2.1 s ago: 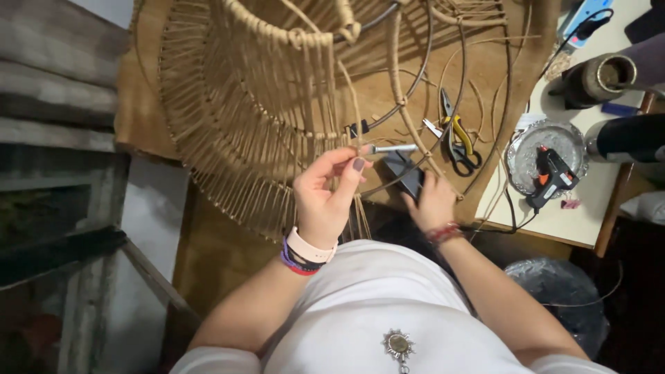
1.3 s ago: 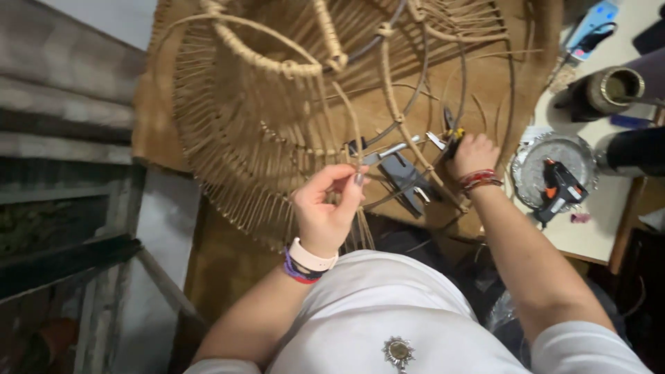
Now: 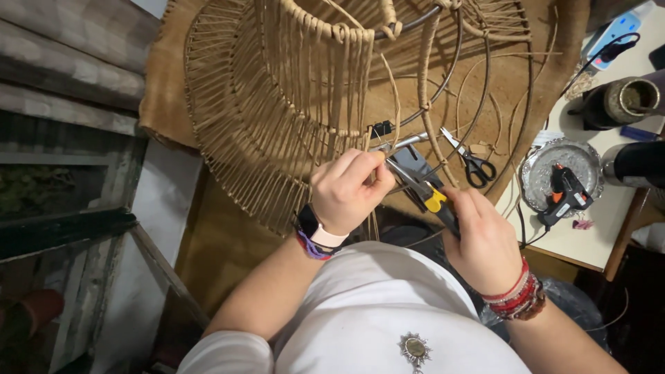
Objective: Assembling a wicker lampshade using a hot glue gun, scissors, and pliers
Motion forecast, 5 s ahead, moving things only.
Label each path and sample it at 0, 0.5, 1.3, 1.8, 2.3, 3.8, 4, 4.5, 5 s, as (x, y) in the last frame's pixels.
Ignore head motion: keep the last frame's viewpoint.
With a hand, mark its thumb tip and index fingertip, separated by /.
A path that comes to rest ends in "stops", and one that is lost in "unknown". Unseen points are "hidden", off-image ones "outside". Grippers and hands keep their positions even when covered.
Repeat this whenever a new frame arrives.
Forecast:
yellow and black pliers: (433, 199) (437, 200) (442, 177) (489, 173) (473, 137) stops
black tweezers: hidden hidden hidden hidden hidden (414, 178) (412, 177) (407, 166) (415, 171)
loose tan wicker strand: (397, 106) (397, 105) (381, 105) stops
left hand: (378, 159)/(381, 165) (374, 159)/(377, 161) (371, 159)/(371, 161) (387, 156)/(389, 159) (385, 158)/(388, 157) (372, 162)/(375, 144) (373, 163)/(376, 144) (370, 162)/(375, 146) (362, 153)/(366, 146)
right hand: (451, 231)/(443, 191) (456, 228)/(444, 199) (458, 210)/(434, 196) (473, 191)/(495, 180) (409, 204)/(408, 194) (426, 186)/(415, 172) (424, 187)/(413, 173) (424, 180)/(420, 163) (417, 179)/(411, 161)

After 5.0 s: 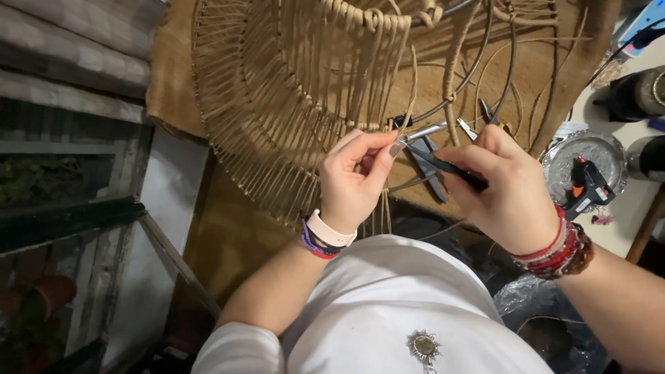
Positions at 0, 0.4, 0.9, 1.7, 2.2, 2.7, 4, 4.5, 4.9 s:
black tweezers: (445, 165) (422, 143) (423, 143) (450, 156) (439, 165) (446, 172) (449, 171) (494, 98) (460, 96)
loose tan wicker strand: (414, 91) (407, 89) (407, 88) (398, 92) (403, 95) (411, 95) (427, 93) (412, 93) (407, 93)
left hand: (390, 146)/(394, 139) (387, 142)/(390, 137) (389, 144)/(393, 137) (389, 147)/(389, 139) (397, 152)/(398, 142) (400, 149)/(402, 144) (408, 152)/(418, 148) (405, 149)/(406, 140) (408, 157)/(401, 147)
right hand: (447, 174)/(441, 155) (441, 162)/(439, 147) (437, 158)/(444, 148) (469, 168)/(463, 152) (452, 176)/(446, 157) (448, 177)/(445, 157) (447, 179)/(449, 163) (498, 116)/(501, 94) (441, 98)/(443, 92)

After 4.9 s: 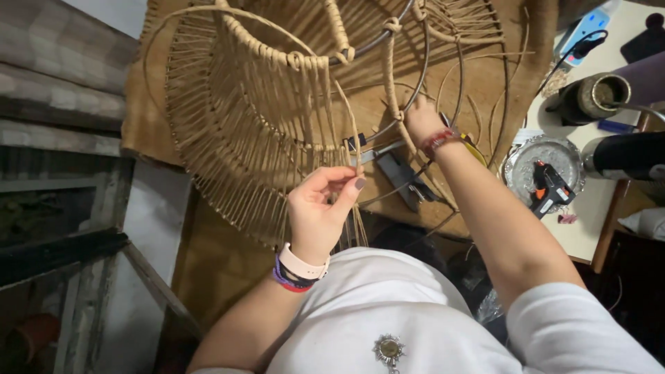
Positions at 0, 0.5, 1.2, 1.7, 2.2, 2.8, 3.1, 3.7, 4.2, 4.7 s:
gray plier stapler: (401, 178) (400, 176) (436, 209) (357, 178) (349, 172) (355, 171) (393, 173) (418, 214) (407, 185) (407, 188)
black tweezers: (419, 117) (399, 116) stops
loose tan wicker strand: (353, 123) (351, 124) (347, 121) (344, 123) (339, 128) (340, 125) (343, 129) (364, 121) (376, 126) (385, 126)
left hand: (361, 181)/(354, 172) (355, 180)/(356, 176) (330, 178)/(337, 179) (325, 178)/(328, 179) (323, 172)/(324, 172) (323, 172)/(328, 173) (331, 174)/(338, 175) (364, 182)/(362, 172) (378, 174)/(379, 184) (388, 182)/(388, 183)
right hand: (406, 116)/(407, 111) (415, 192)/(420, 173) (429, 227)/(417, 197) (385, 187)/(380, 151) (378, 174)/(378, 145) (386, 179)/(382, 144) (412, 188)/(417, 164) (424, 234)/(430, 206) (401, 206)/(421, 183) (455, 167)/(476, 144)

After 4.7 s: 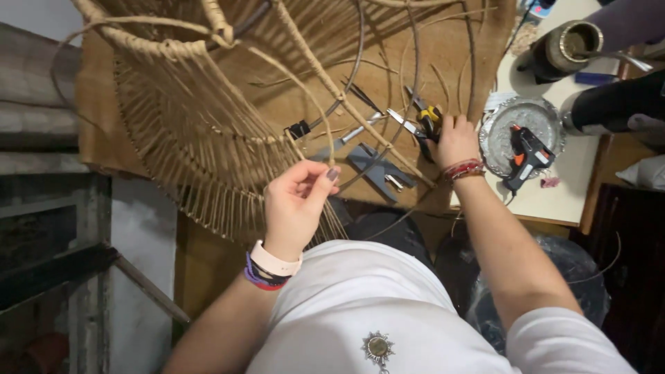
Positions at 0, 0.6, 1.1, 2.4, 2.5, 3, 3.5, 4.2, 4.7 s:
yellow and black pliers: (427, 115) (475, 108) (376, 196) (363, 197) (363, 196) (365, 183) (404, 152) (404, 131) (403, 115)
black tweezers: (364, 98) (364, 98) (364, 98) (364, 98) (364, 98) (364, 98) (364, 98) (364, 98) (357, 117)
loose tan wicker strand: (321, 112) (305, 105) (303, 111) (307, 106) (307, 106) (284, 114) (283, 109) (283, 103) (277, 105)
left hand: (332, 172)/(334, 172) (309, 178)/(313, 171) (300, 177)/(305, 177) (306, 181)/(310, 175) (306, 181)/(310, 175) (294, 162)/(301, 173) (293, 158)/(310, 161) (306, 169)/(302, 158) (298, 165)/(290, 147)
right hand: (429, 144)/(446, 117) (475, 140)/(472, 126) (401, 220)/(390, 182) (393, 224)/(365, 216) (395, 219)/(372, 218) (403, 190)/(400, 178) (433, 168)/(415, 130) (427, 99)/(430, 83) (372, 93)/(379, 91)

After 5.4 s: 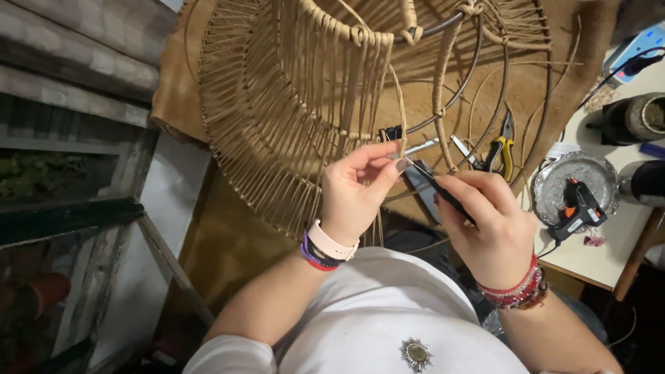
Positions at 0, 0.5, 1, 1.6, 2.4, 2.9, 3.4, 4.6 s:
gray plier stapler: (423, 189) (423, 189) (423, 189) (423, 189) (423, 189) (423, 189) (423, 189) (483, 241)
black tweezers: (441, 189) (440, 190) (425, 174) (443, 186) (425, 170) (444, 185) hidden (445, 120)
left hand: (401, 166)/(398, 147) (401, 166)/(400, 157) (394, 164)/(405, 161) (395, 165)/(404, 161) (395, 165)/(406, 161) (399, 164)/(405, 163) (402, 168)/(401, 162) (386, 172)/(384, 173)
right hand: (445, 190)/(441, 180) (443, 189)/(438, 177) (445, 194)/(442, 180) (449, 196)/(441, 179) (447, 192)/(442, 172) (446, 189)/(441, 175) (482, 155)/(473, 123) (498, 267)/(489, 237)

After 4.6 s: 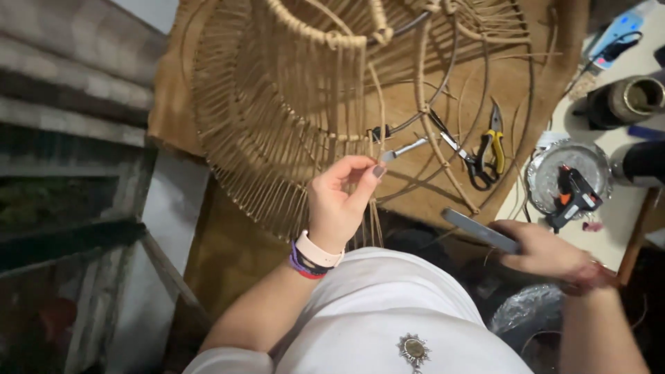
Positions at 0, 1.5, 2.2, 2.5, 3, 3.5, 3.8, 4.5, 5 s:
gray plier stapler: (482, 232) (403, 148) (413, 153) (461, 180) (441, 191) (431, 175) stops
yellow and black pliers: (494, 137) (494, 137) (494, 137) (494, 137) (494, 137) (494, 137) (494, 134) (498, 122) (458, 162)
loose tan wicker strand: (381, 108) (376, 104) (374, 107) (378, 110) (407, 106) (406, 107) (417, 101) (419, 103) (413, 100)
left hand: (379, 169)/(378, 171) (354, 155)/(359, 151) (360, 154)/(364, 153) (375, 159)/(370, 137) (417, 169)/(415, 159) (431, 176)/(431, 171) (429, 172)/(430, 163) (421, 171)/(420, 172) (405, 165)/(407, 167)
right hand: (501, 258)/(489, 229) (427, 158)/(414, 128) (434, 171)/(424, 135) (460, 206)/(464, 187) (432, 208)/(452, 191) (472, 188)/(470, 183) (472, 161)/(501, 150) (482, 143)/(512, 137) (462, 180)/(450, 146)

